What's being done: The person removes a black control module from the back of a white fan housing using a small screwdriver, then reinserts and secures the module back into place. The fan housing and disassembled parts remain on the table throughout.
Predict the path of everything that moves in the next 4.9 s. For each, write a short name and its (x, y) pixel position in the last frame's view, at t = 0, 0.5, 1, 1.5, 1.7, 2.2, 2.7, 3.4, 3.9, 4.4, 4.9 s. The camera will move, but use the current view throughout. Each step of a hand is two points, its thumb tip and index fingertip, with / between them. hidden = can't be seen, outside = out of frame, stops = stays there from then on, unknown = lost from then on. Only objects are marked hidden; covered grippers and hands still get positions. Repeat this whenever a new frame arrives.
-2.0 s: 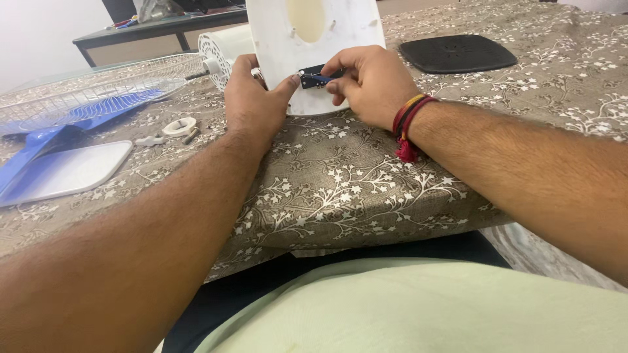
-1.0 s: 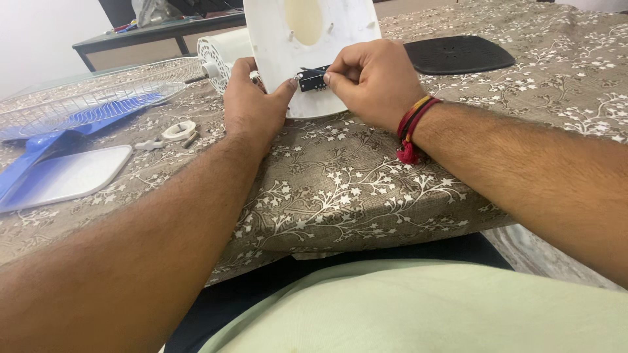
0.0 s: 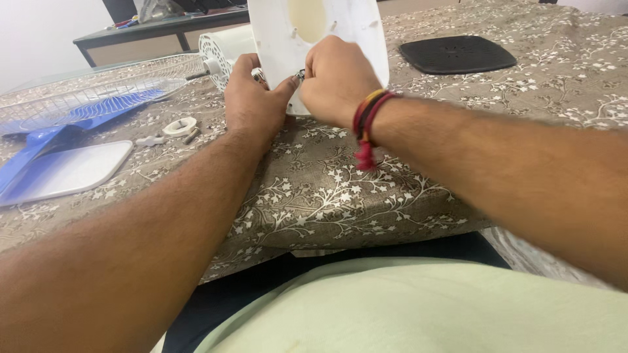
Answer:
right hand: (319, 84)/(313, 95) (315, 71)/(320, 74) (325, 64)/(323, 62) (325, 70)/(323, 68) (322, 72)/(320, 69) (325, 70)/(324, 69) (323, 95)/(319, 100) (338, 66)/(339, 74) (327, 71)/(334, 73) (331, 70)/(330, 69) (333, 71)/(336, 74)

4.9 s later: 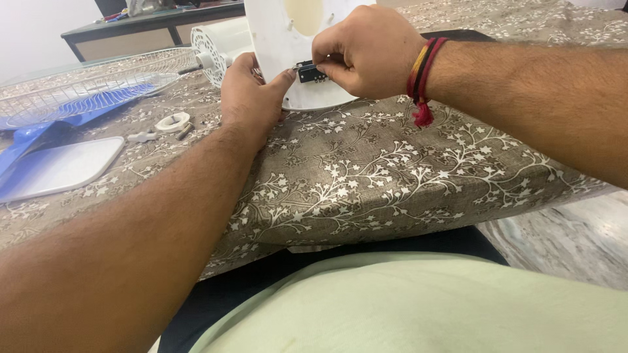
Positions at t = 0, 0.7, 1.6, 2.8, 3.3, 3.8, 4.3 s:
small blue screwdriver: (314, 65) hidden (311, 69) hidden (309, 53) stops
right hand: (329, 67)/(332, 69) (316, 81)/(308, 82) (326, 71)/(325, 74) (314, 81)/(311, 84) (320, 54)/(318, 50) stops

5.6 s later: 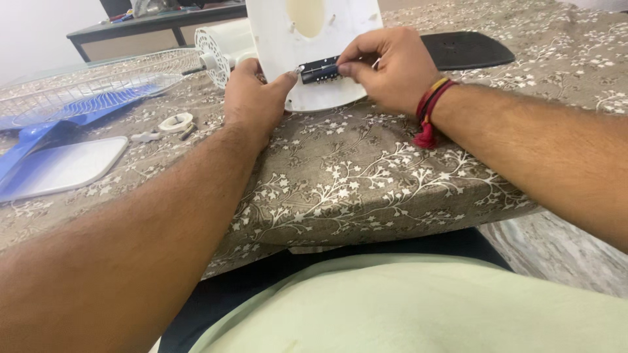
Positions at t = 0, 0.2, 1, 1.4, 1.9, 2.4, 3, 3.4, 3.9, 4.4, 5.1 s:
white fan housing with base: (310, 42) (312, 44) (308, 44) (305, 39) (309, 44) (307, 42) (302, 45) (299, 45) (289, 46) (290, 43) (305, 44)
small blue screwdriver: (329, 70) (333, 65) (325, 59) (315, 55) (315, 59) (316, 64) (306, 73) (303, 71) hidden hidden (317, 66)
left hand: (291, 77)/(274, 73) (292, 76)/(275, 73) (291, 75)/(278, 71) (289, 73)/(276, 70) (291, 76)/(281, 77) (290, 75)/(278, 75) (291, 76)/(278, 77) (291, 77)/(277, 78) (283, 74)/(278, 75) (271, 71)/(275, 77) (271, 62)/(278, 74)
right hand: (343, 68)/(341, 64) (342, 68)/(340, 64) (332, 60)/(323, 57) (336, 47)/(323, 56) (316, 88)/(313, 93) (328, 62)/(319, 59) (319, 68)/(317, 69) (325, 61)/(317, 66) (320, 65)/(321, 73) (304, 68)/(303, 65) (316, 58)/(315, 73)

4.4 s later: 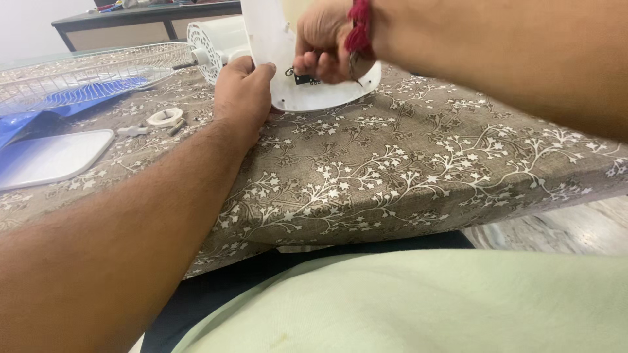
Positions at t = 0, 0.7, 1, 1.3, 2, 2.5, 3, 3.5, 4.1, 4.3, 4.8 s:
white fan housing with base: (290, 39) (306, 41) (312, 44) (318, 42) (312, 46) stops
small blue screwdriver: hidden (317, 64) (323, 72) (324, 75) (340, 72) (354, 43) (344, 51) (337, 63) stops
left hand: (270, 66)/(274, 73) (271, 58)/(277, 70) (265, 59)/(264, 50) (260, 55)/(263, 72) (221, 120)/(221, 113) (227, 94)/(223, 79) (257, 79)/(254, 66) (206, 105)/(202, 98) (203, 122)/(204, 116) (206, 120)/(209, 113) (206, 123)/(204, 118)
right hand: (303, 65)/(302, 62) (316, 56)/(314, 71) (330, 79)/(320, 70) (338, 75)/(334, 76) (357, 74)/(344, 70) (365, 45)/(359, 49) (355, 56)/(352, 62) (345, 69)/(344, 73) stops

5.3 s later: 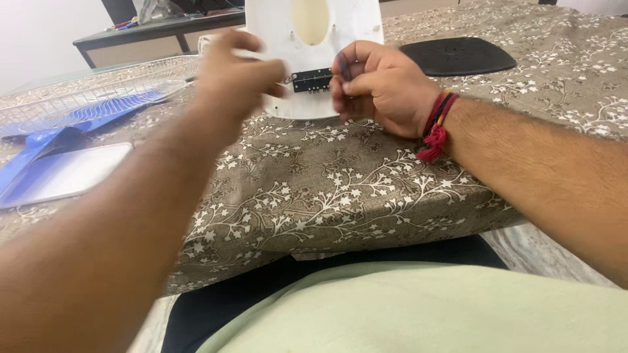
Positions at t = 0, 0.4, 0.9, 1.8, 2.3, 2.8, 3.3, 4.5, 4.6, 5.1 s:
white fan housing with base: (311, 51) (311, 51) (310, 49) (333, 37) (325, 52) (327, 53) (325, 51) stops
small blue screwdriver: (344, 68) (358, 69) (367, 66) (383, 59) (370, 66) (365, 67) (350, 51) (351, 59) (352, 58) (339, 50)
tiny metal screw: hidden (332, 93) (342, 69) (336, 84) (328, 88) (321, 93) (305, 92) (304, 91) (305, 91) hidden
left hand: (280, 76)/(254, 47) (325, 94)/(312, 80) (296, 97)/(274, 84) (311, 88)/(300, 91) (302, 94)/(281, 78) (305, 98)/(284, 84) (302, 96)/(283, 80) (305, 91)/(284, 77) stops
right hand: (347, 84)/(336, 75) (331, 101)/(324, 97) (345, 72)/(350, 74) (341, 93)/(342, 86) (329, 94)/(333, 88) (325, 100)/(328, 94) (308, 97)/(312, 88) (305, 96)/(316, 89) (306, 93)/(315, 87) (336, 74)/(325, 78)

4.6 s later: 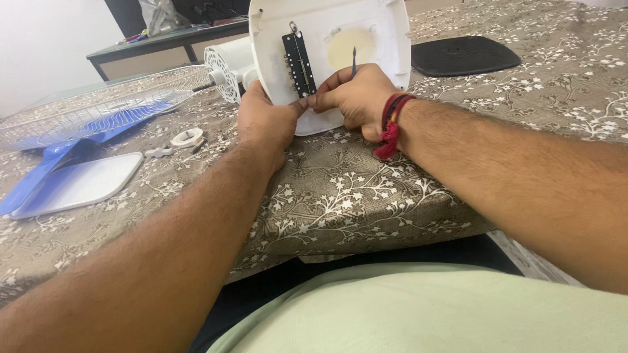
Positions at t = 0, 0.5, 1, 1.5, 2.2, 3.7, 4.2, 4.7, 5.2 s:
white fan housing with base: (328, 59) (326, 58) (325, 58) (325, 58) (315, 56) (324, 60) stops
small blue screwdriver: (353, 67) (341, 59) (328, 91) (330, 98) (317, 99) (312, 98) (324, 97) (321, 99) (313, 98)
left hand: (310, 101)/(288, 86) (310, 101)/(289, 89) (307, 102)/(287, 90) (307, 101)/(284, 90) (306, 102)/(285, 89) (309, 101)/(286, 87) (308, 105)/(253, 61) (304, 110)/(310, 84) (309, 109)/(309, 90)
right hand: (309, 103)/(318, 96) (338, 82)/(327, 86) (334, 91)/(336, 90) (332, 102)/(336, 102) (333, 96)/(336, 101) (328, 89)/(321, 92) (325, 91)/(317, 97) (324, 88)/(318, 98) (319, 96)/(314, 98)

